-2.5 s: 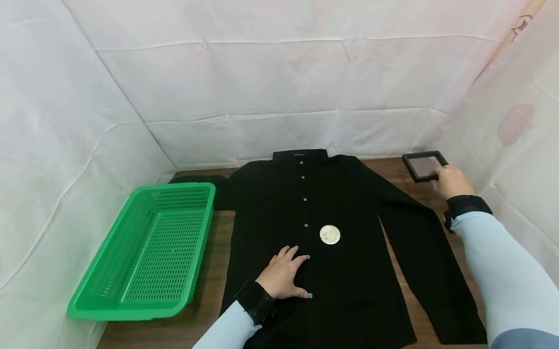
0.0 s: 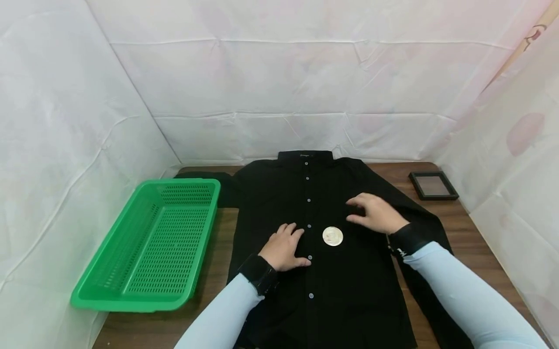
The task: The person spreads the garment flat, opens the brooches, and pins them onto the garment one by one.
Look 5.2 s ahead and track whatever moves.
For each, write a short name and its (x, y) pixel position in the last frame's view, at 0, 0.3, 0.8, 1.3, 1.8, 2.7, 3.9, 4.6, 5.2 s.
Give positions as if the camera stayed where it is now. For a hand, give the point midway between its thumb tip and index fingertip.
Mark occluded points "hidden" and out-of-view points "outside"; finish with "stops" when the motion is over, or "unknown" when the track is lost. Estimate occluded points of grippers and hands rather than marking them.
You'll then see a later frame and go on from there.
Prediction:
round cream brooch: (333, 236) (333, 236) (332, 236) (332, 235) (330, 233) (319, 224) (315, 222) stops
left hand: (305, 247) (304, 235) (308, 240) unknown
right hand: (349, 212) (331, 231) (329, 236) (329, 238) (327, 235) (319, 222) (318, 227) stops

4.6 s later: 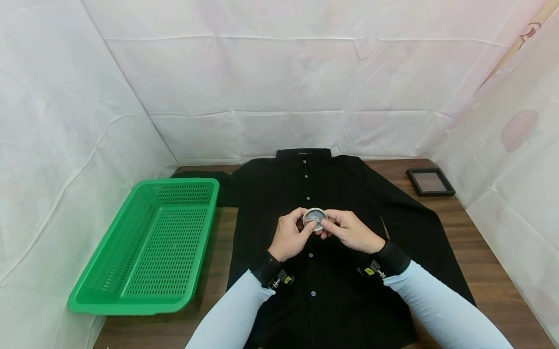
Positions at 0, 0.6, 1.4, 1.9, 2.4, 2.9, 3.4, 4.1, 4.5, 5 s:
round cream brooch: (315, 220) (315, 220) (315, 218) (322, 218) (320, 217) (320, 211) (322, 203) (321, 199) (318, 186) (320, 171)
left hand: (315, 221) (314, 220) (308, 214) (315, 223) (314, 224) (313, 207) (325, 205) (324, 200) (321, 187) (323, 171)
right hand: (318, 225) (319, 225) (320, 218) (325, 217) (323, 216) (326, 213) (323, 205) (322, 202) (340, 186) (343, 177)

